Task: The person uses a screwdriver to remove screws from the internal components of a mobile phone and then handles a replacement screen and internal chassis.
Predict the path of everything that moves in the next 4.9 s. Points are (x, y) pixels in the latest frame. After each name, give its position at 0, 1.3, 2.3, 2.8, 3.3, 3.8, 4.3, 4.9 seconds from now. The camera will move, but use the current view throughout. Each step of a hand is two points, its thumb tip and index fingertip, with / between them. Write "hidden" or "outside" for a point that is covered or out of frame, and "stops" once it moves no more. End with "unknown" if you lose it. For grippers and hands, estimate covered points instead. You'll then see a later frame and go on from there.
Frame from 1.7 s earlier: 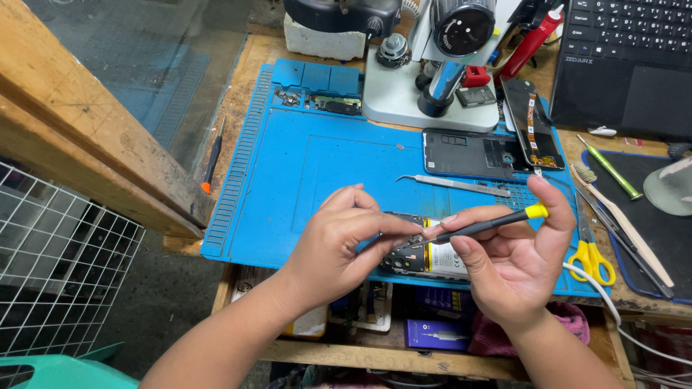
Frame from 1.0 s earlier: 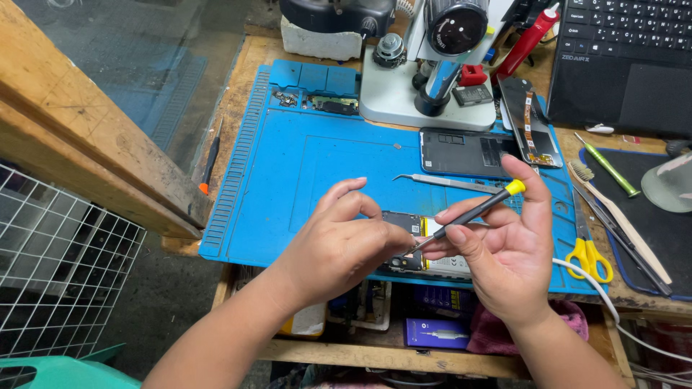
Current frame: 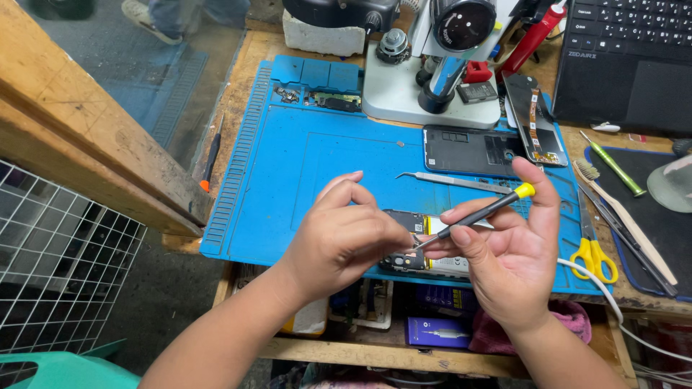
black screwdriver with yellow cap: (476, 217) (504, 246) (467, 232) (429, 238) (424, 238) (406, 230) (411, 223) hidden
left hand: (400, 252)/(404, 241) (403, 242)/(402, 230) (389, 272)/(395, 187) (388, 284)/(393, 195) stops
right hand: (464, 230)/(518, 162) (470, 250)/(565, 227) (443, 247)/(508, 206) (416, 254)/(455, 209) (408, 254)/(439, 210) (401, 247)/(394, 207) (398, 239)/(407, 196) (395, 250)/(394, 220)

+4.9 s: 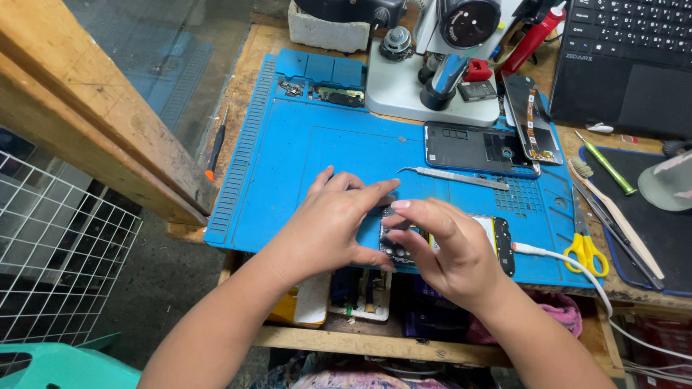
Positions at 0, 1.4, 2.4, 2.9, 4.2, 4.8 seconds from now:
opened phone with exposed battery: (441, 242) (486, 234) (490, 235) (493, 231) (456, 239) (453, 233)
left hand: (389, 273)/(396, 184) (393, 267)/(402, 178) (393, 270)/(405, 178) (386, 260)/(408, 184) (398, 267)/(406, 203) (401, 261)/(404, 199)
right hand: (398, 237)/(398, 206) (393, 251)/(407, 213) (399, 237)/(416, 212) (405, 247)/(417, 218) (639, 203)/(648, 186) (499, 279)/(495, 223)

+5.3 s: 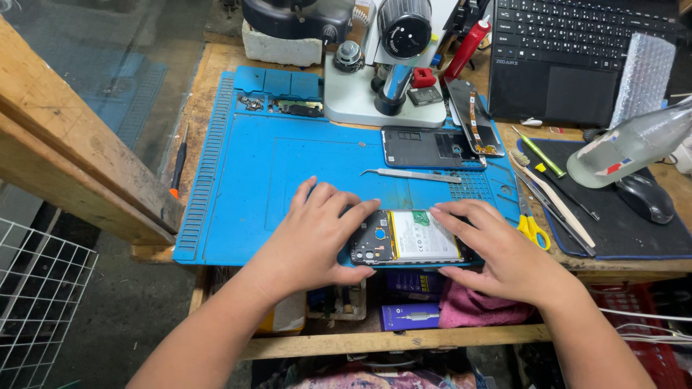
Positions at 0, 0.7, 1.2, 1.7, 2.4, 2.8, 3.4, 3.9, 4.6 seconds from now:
opened phone with exposed battery: (411, 237) (407, 227) (398, 219) (386, 218) stops
left hand: (365, 276)/(373, 203) (375, 239)/(370, 218) (373, 231)/(368, 212) (372, 232)/(365, 216) (371, 231)/(364, 217) (370, 232)/(365, 216) stops
right hand: (445, 275)/(432, 213) (457, 238)/(447, 214) (443, 234)/(433, 214) (409, 217)/(402, 212) (408, 219)/(394, 211) (415, 219)/(400, 215) (415, 219)/(400, 214) (420, 217)/(399, 213) (416, 207)/(399, 209)

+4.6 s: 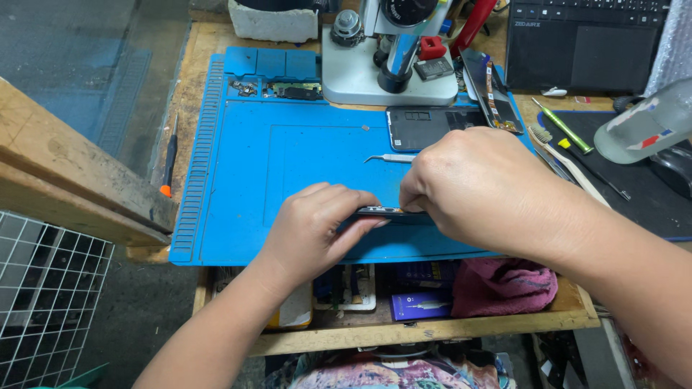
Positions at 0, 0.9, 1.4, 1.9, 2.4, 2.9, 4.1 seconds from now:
right hand: (424, 199)/(406, 202) (425, 201)/(407, 203) (424, 200)/(406, 202) (430, 207)/(407, 203) (422, 228)/(407, 205) (418, 213)/(410, 205) (413, 215)/(402, 204)

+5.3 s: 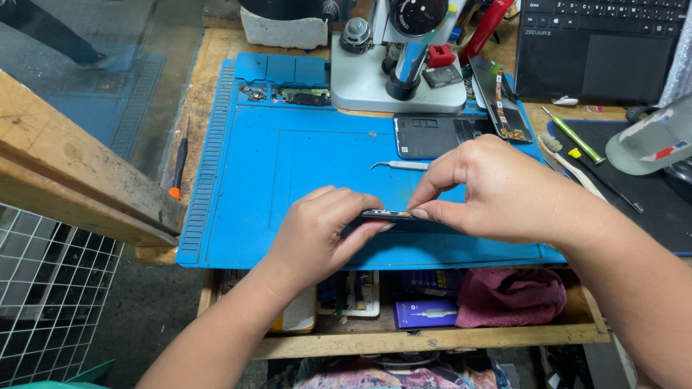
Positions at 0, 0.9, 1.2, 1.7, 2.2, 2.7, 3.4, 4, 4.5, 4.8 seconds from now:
opened phone with exposed battery: (405, 216) (405, 217) (407, 220) (406, 221) (410, 219) (409, 219) (434, 250) (434, 256) stops
left hand: (386, 231)/(378, 215) (387, 229)/(383, 211) (385, 230)/(384, 212) (386, 232)/(384, 214) (392, 229)/(384, 212) (392, 229)/(385, 211) (373, 277)/(389, 255) (394, 300)/(385, 249) (392, 291)/(384, 241) (393, 292)/(384, 242)
right hand: (420, 218)/(410, 207) (435, 215)/(421, 211) (434, 219)/(420, 213) (434, 219)/(420, 212) (434, 216)/(422, 211) (433, 218)/(421, 209) (474, 271)/(469, 253) (479, 283)/(463, 263) (497, 324)/(539, 230) (442, 320)/(455, 228)

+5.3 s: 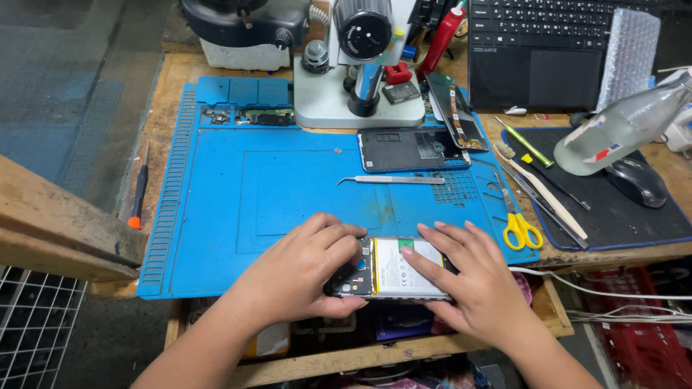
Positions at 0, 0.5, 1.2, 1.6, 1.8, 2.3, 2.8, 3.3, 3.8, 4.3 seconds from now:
opened phone with exposed battery: (391, 268) (398, 254) (415, 227) (412, 216) (417, 234) (443, 234) (489, 219) (516, 207) (503, 200) (498, 197)
yellow-handled scissors: (517, 220) (517, 220) (517, 220) (517, 220) (517, 220) (517, 220) (517, 205) (555, 187) (562, 191) hidden
left hand: (357, 306)/(351, 255) (350, 275)/(377, 238) (352, 254)/(372, 224) (358, 255)/(370, 221) (361, 255)/(367, 216) (423, 248)/(432, 226) (469, 227)/(467, 215) (501, 211)/(510, 202) (484, 202)/(501, 194) (374, 154)/(390, 142)
right hand: (426, 304)/(405, 251) (444, 271)/(408, 242) (455, 252)/(425, 222) (455, 239)/(412, 214) (452, 263)/(419, 234) (469, 273)/(461, 247) (507, 209)/(517, 192) (544, 189)/(552, 173) (494, 231)/(514, 194) (487, 185)/(500, 158)

